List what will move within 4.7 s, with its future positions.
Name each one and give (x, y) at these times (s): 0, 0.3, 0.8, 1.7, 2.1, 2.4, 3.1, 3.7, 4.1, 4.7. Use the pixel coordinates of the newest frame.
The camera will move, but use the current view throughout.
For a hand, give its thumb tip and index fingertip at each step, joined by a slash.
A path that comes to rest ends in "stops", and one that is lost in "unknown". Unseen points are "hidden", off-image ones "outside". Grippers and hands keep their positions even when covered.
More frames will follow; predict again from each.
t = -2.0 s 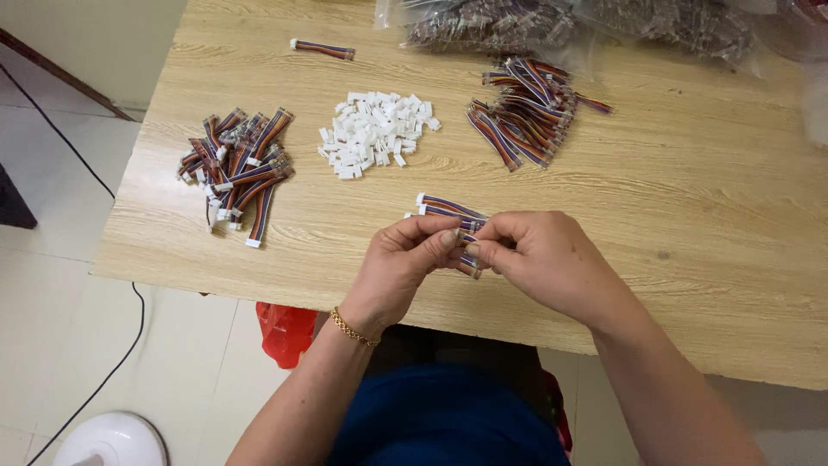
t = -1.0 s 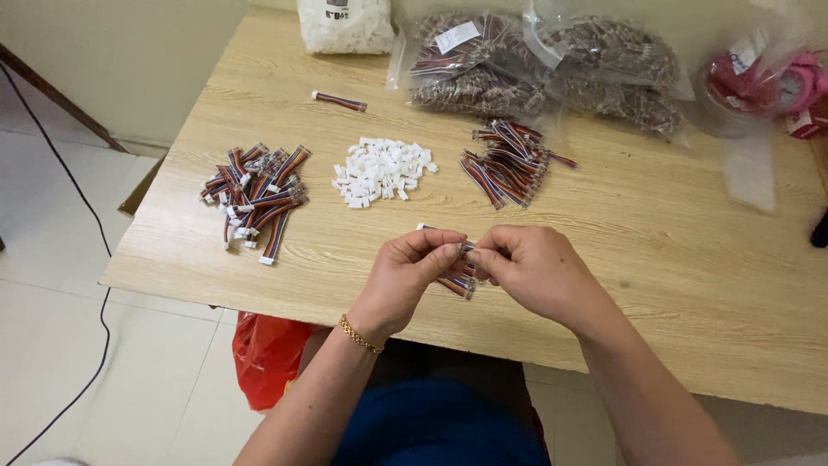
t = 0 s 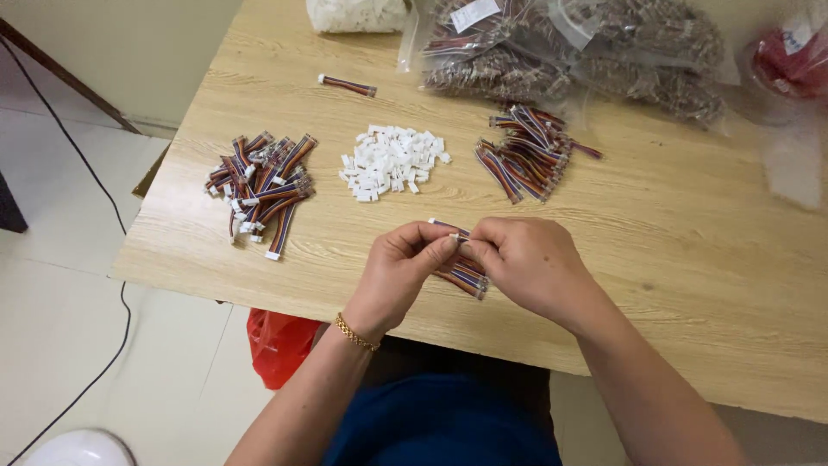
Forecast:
multicolored ribbon cable: (466, 239) (469, 237) (477, 238) (476, 238) (472, 237) (483, 241) (482, 241) (482, 236) (481, 235) (474, 238)
small white connector housing: (454, 237) (455, 233) (461, 230) (461, 233) (455, 233) (450, 229) (467, 232) (466, 226) (467, 225) (463, 233)
left hand: (454, 239)/(458, 233) (455, 236)/(458, 232) (457, 232)/(462, 230) (467, 233)/(473, 233) (457, 237)/(463, 236) (448, 230)/(455, 231) (470, 236)/(472, 232) (469, 229)/(472, 225) (467, 229)/(471, 221) (470, 238)/(474, 226)
right hand: (470, 245)/(475, 256) (475, 245)/(478, 257) (481, 249)/(480, 255) (483, 243)/(481, 250) (482, 245)/(478, 248) (508, 249)/(496, 250) (488, 250)/(479, 259) (483, 244)/(480, 254) (485, 244)/(483, 252) (481, 247)/(479, 260)

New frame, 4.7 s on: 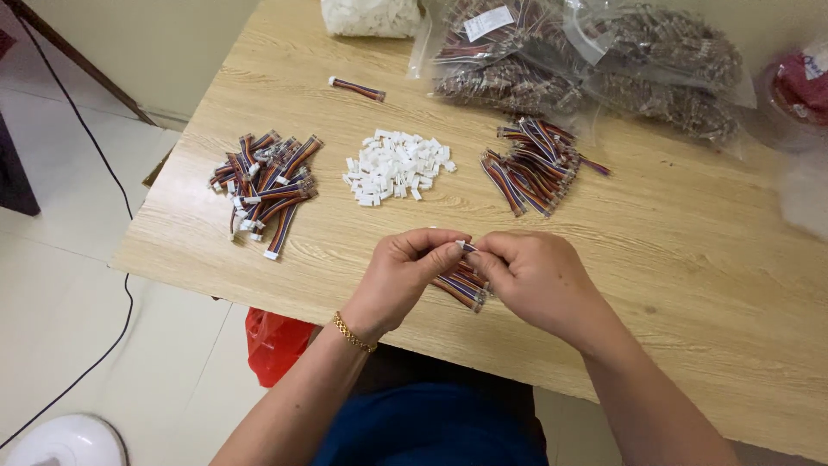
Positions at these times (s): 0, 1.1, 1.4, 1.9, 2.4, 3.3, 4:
left hand: (466, 248)/(472, 237) (454, 234)/(462, 231) (453, 233)/(463, 230) (449, 232)/(461, 230) (444, 230)/(458, 228) stops
right hand: (478, 259)/(475, 271) (480, 246)/(469, 261) (479, 241)/(472, 246) (478, 254)/(477, 250) (483, 247)/(488, 242) (474, 247)/(485, 242) (468, 242)/(477, 252)

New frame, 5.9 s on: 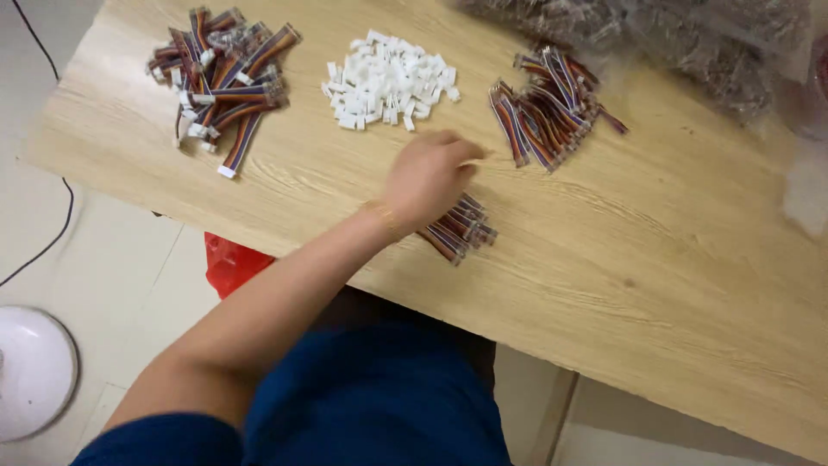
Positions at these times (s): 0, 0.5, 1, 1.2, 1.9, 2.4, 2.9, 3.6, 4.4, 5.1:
multicolored ribbon cable: hidden hidden (520, 160) (517, 163) (502, 175) (519, 181) (523, 194) (472, 205) (480, 200) (465, 201)
left hand: (472, 169)/(481, 157) (527, 146)/(529, 153) (517, 168)/(523, 158) (545, 142)/(552, 133) (505, 190)/(517, 128) (499, 193)/(509, 196) (497, 212)/(504, 225) (463, 205)/(450, 211) (450, 188)/(458, 192) (455, 196)/(458, 203)

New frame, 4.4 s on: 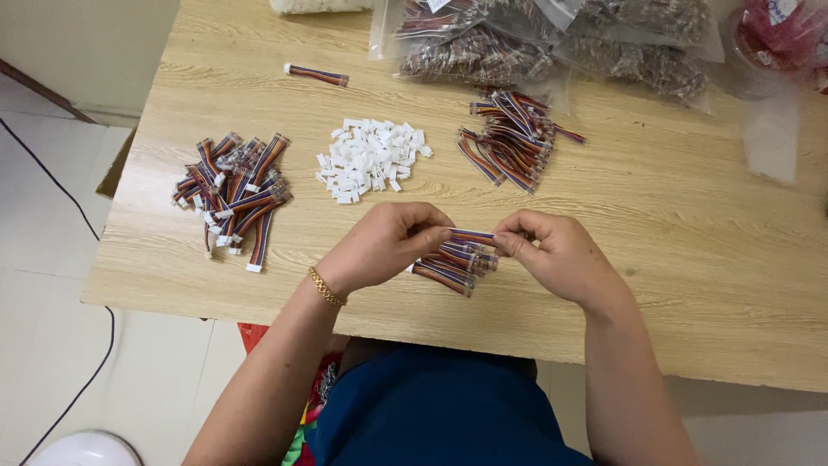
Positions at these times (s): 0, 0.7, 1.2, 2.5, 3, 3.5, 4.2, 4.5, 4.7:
left hand: (445, 234)/(453, 235) (451, 240)/(456, 244) (458, 219)/(458, 219) (469, 222)/(474, 218) (474, 229)/(475, 221) (466, 229)/(469, 222) (465, 221)/(467, 222) (454, 214)/(461, 217) (436, 201)/(462, 212)
right hand: (499, 237)/(493, 240) (467, 246)/(461, 252) (474, 230)/(471, 237) (470, 227)/(469, 237) (473, 228)/(471, 239) (469, 229)/(466, 241) (462, 231)/(460, 237) stops

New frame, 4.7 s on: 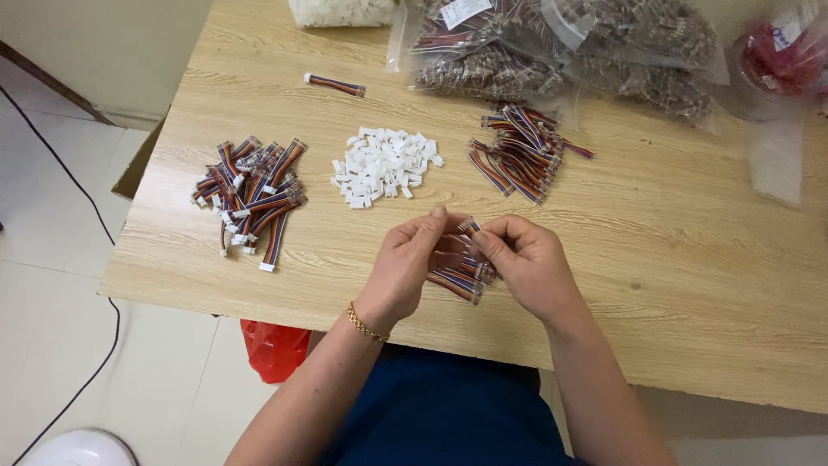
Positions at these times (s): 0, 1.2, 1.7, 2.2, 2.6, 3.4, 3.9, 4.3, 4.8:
multicolored ribbon cable: (476, 237) (471, 238) (463, 237) (464, 247) (467, 246) (458, 240) (477, 241) (463, 248) (452, 258)
left hand: (447, 207)/(472, 219) (448, 223)/(455, 228) (447, 230)/(450, 234) (425, 238)/(432, 236) (409, 193)/(410, 196) (441, 239)/(452, 221) (452, 257)/(454, 235) (444, 256)/(450, 236) (425, 248)/(437, 233)
right hand: (474, 234)/(471, 241) (468, 233)/(463, 241) (460, 234)/(455, 244) (463, 244)/(462, 253) (466, 246)/(464, 254) (452, 240)/(449, 251) (473, 236)/(468, 247) (462, 247)/(457, 256) (460, 264)/(457, 273)

